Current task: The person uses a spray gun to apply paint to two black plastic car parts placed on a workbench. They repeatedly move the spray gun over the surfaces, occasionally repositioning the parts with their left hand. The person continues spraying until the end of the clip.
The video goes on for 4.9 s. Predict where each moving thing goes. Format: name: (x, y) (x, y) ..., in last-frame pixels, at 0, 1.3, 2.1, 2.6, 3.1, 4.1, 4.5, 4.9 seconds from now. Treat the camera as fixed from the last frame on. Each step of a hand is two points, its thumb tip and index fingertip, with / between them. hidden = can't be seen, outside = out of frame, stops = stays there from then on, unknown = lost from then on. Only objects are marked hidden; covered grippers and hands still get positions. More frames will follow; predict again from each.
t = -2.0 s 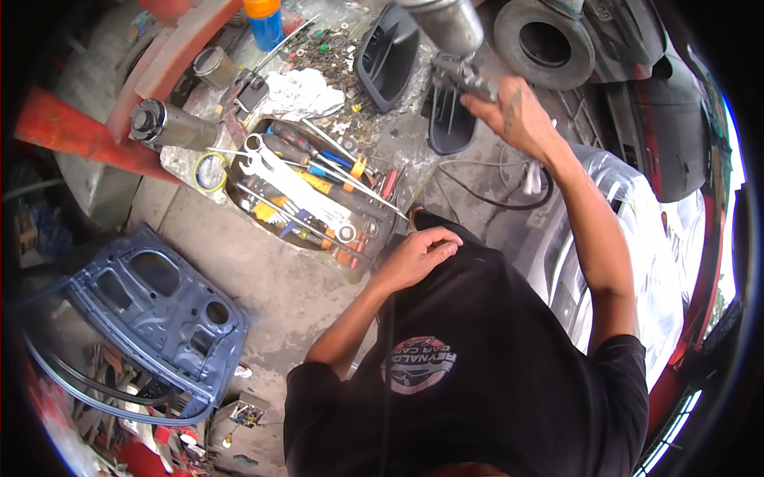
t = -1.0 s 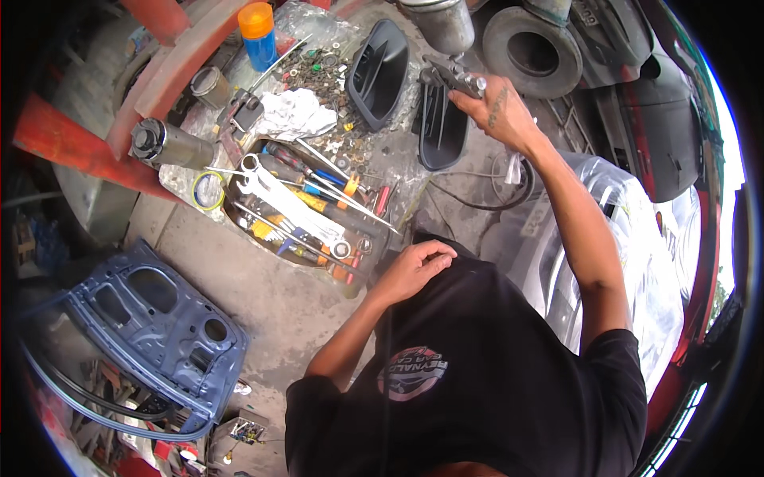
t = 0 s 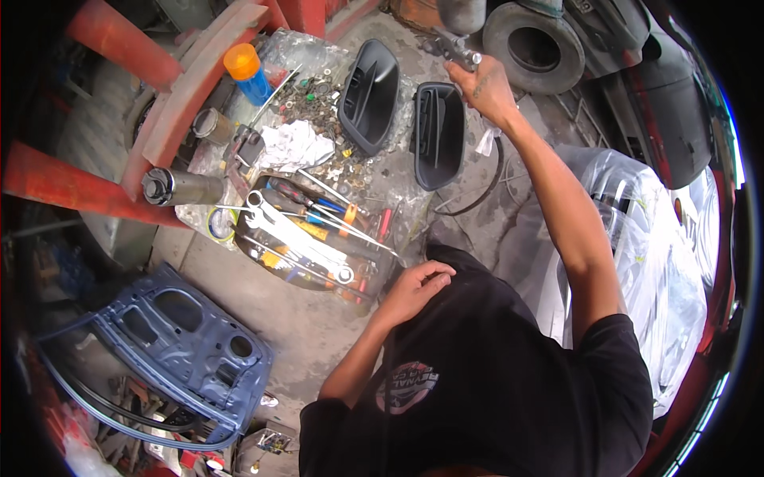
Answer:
metal spray gun with paint cup: (458, 38) (390, 57) (425, 147) (452, 124) (485, 75) outside outside outside
black air hose: (480, 200) (488, 213) (475, 250) (503, 226) (549, 158) (490, 54) (443, 17) outside
left hand: (447, 278)/(452, 273) (453, 277)/(457, 272) (462, 277)/(465, 272) (477, 249)/(476, 245) (477, 209)/(465, 200) (478, 105)/(464, 102) (458, 86)/(448, 90) (456, 57)/(449, 64)
right hand: (446, 65)/(458, 78) (398, 91)/(405, 75) (449, 183)/(446, 157) (469, 161)/(465, 138) (506, 99)/(488, 94) outside outside outside

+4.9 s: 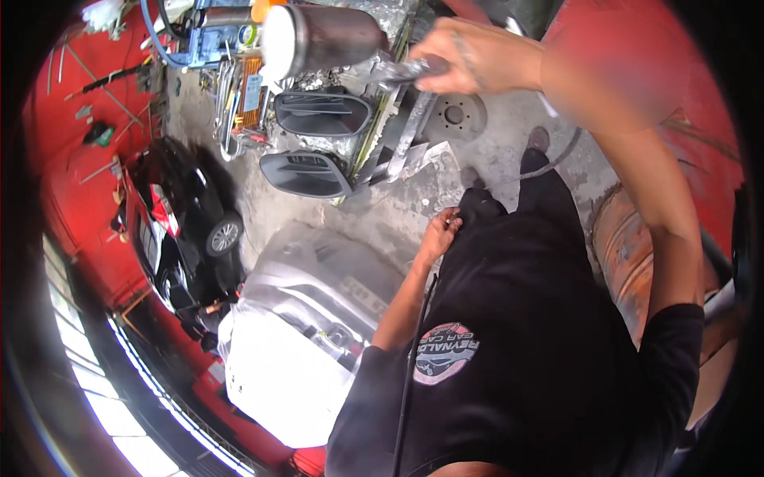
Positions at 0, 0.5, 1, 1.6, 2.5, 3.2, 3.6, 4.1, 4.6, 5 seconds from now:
metal spray gun with paint cup: (380, 57) (388, 61) (283, 80) (270, 85) (258, 109) (290, 111) (311, 117) (258, 128) (262, 137) (258, 131)
black air hose: (543, 171) (538, 145) (477, 141) (477, 108) (462, 101) (493, 100) (439, 108) (398, 101) (460, 131) (390, 160)
left hand: (459, 221)/(456, 211) (472, 223)/(470, 214) (444, 211)/(441, 204) (485, 169)/(479, 163) (481, 163)/(473, 157) (484, 169)/(476, 162) (493, 173)/(486, 167) (486, 174)/(479, 168) (476, 177)/(470, 170) (462, 192)/(457, 184)
right hand: (424, 84)/(414, 60) (438, 78)/(421, 58) (324, 92)/(314, 74) (312, 76)/(300, 67) (293, 99)/(285, 87) (325, 96)/(321, 87) (343, 103)/(331, 91) (282, 124)/(274, 109) (289, 133)/(277, 117) (282, 135)/(278, 118)

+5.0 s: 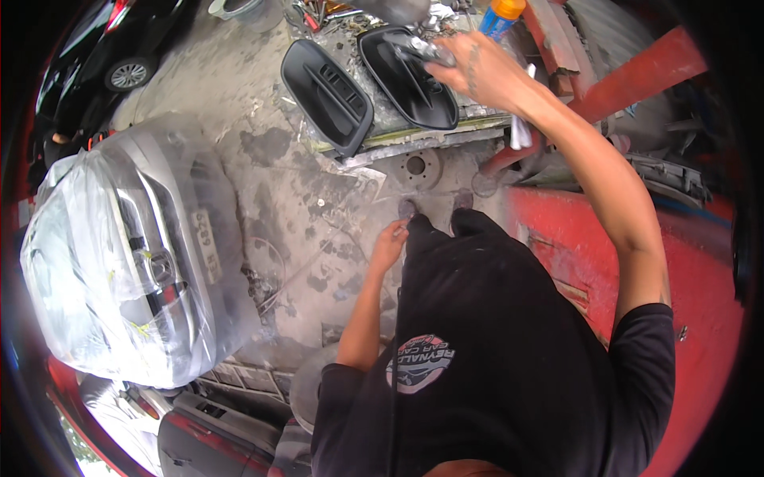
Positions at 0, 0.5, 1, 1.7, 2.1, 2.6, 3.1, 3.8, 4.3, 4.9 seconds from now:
metal spray gun with paint cup: (415, 36) (397, 35) (420, 59) (449, 54) (448, 33) (464, 46) (482, 105) (489, 116) (491, 153) (445, 70)
black air hose: (480, 191) (460, 196) (483, 234) (494, 228) (526, 177) (493, 207) (490, 273) (474, 277) (484, 288) (503, 193)
left hand: (407, 232)/(406, 223) (397, 224)/(396, 215) (396, 230)/(396, 220) (397, 231)/(396, 220) (430, 236)/(427, 228) (421, 230)/(419, 222) (366, 228)/(366, 219) (374, 242)/(375, 235) (372, 232)/(374, 224) (400, 250)/(397, 243)
right hand: (433, 69)/(438, 54) (406, 57)/(411, 35) (438, 92)/(447, 72) (470, 91)/(472, 70) (459, 58)/(458, 35) (467, 77)/(471, 52) (488, 149)/(497, 131) (493, 158)/(503, 144) (498, 204)/(500, 181) (460, 102)/(456, 82)

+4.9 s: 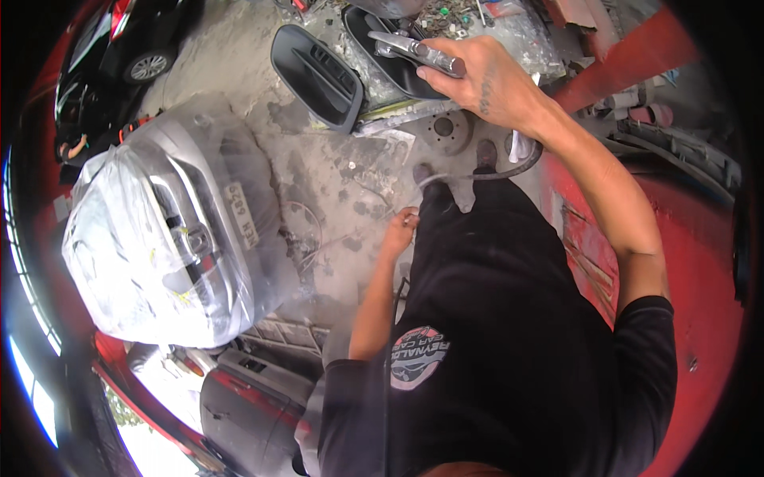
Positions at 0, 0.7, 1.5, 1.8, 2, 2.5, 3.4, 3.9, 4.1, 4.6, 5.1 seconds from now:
metal spray gun with paint cup: (412, 43) (416, 84) (408, 45) (347, 3) (342, 9) (333, 6) (333, 26) (336, 34) (314, 29) (322, 45) (327, 64)
black air hose: (489, 176) (503, 191) (522, 166) (486, 124) (485, 121) (482, 130) (478, 142) (481, 158) (461, 133) (448, 178) (421, 223)
left hand: (417, 219)/(416, 211) (451, 218)/(448, 211) (447, 224)/(444, 218) (449, 225)/(446, 219) (450, 226)/(446, 220) (447, 222)/(444, 216) (440, 215)/(439, 208) (442, 215)/(440, 208) (443, 214)/(441, 207) (433, 207)/(431, 200) (396, 208)/(396, 201)
right hand: (430, 77)/(431, 52) (449, 121)/(441, 97) (447, 71)/(438, 58) (368, 29)/(370, 11) (366, 32)/(366, 15) (352, 30)/(354, 11) (365, 50)/(366, 31) (369, 56)/(372, 43) (342, 50)/(346, 35) (354, 73)/(358, 54) (349, 96)/(365, 82)

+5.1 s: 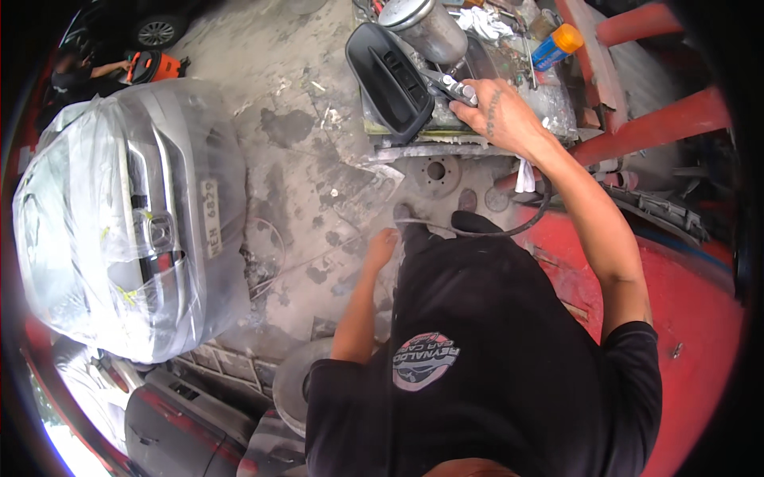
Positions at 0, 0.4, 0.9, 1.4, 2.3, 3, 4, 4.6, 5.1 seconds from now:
metal spray gun with paint cup: (444, 69) (401, 23) (405, 31) (389, 24) (419, 78) (439, 85) (401, 41) (405, 62) (397, 60)
black air hose: (489, 235) (449, 188) (449, 206) (432, 198) (460, 255) (469, 248) (357, 200) (328, 226) (313, 203)
left hand: (396, 237)/(395, 230) (386, 245)/(386, 240) (386, 234)/(386, 228) (385, 234)/(385, 229) (387, 240)/(388, 236) (387, 249)/(386, 245) (362, 68)/(384, 74) (362, 68)/(388, 78) (363, 72)/(390, 84)
right hand: (458, 104)/(467, 98) (405, 49)/(417, 34) (411, 65)/(428, 52) (393, 50)/(413, 40) (432, 109)/(448, 95) (450, 114)/(461, 94) (383, 74)/(408, 66) (383, 94)/(403, 91) (374, 88)/(396, 88)

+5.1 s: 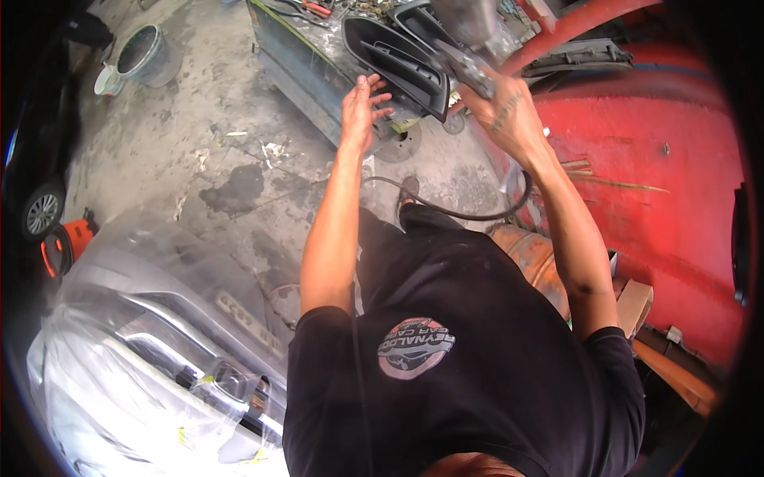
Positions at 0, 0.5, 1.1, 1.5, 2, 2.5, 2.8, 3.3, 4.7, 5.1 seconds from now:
metal spray gun with paint cup: (467, 55) (474, 44) (487, 42) (496, 45) (531, 82) (544, 109) (516, 144) (538, 120) (507, 158) (515, 180)
black air hose: (468, 217) (469, 219) (471, 222) (490, 219) (532, 222) (536, 226) (524, 246) (533, 223) hidden (465, 241)
left hand: (361, 77)/(377, 78) (362, 76)/(377, 79) (364, 79)/(374, 81) (366, 81)/(372, 83) (358, 87)/(361, 88) (350, 85)/(352, 85) (348, 82)/(351, 84) (349, 78)/(351, 83) (329, 72)/(334, 81) (320, 69)/(330, 85)
right hand: (465, 88)/(468, 81) (465, 76)/(469, 77) (476, 69)/(483, 76) (488, 73)/(491, 82) (528, 109)/(525, 114) (543, 136)/(540, 131) (527, 178)/(522, 158) (536, 146)/(535, 131) (509, 199)/(503, 183) (493, 197)/(497, 193)

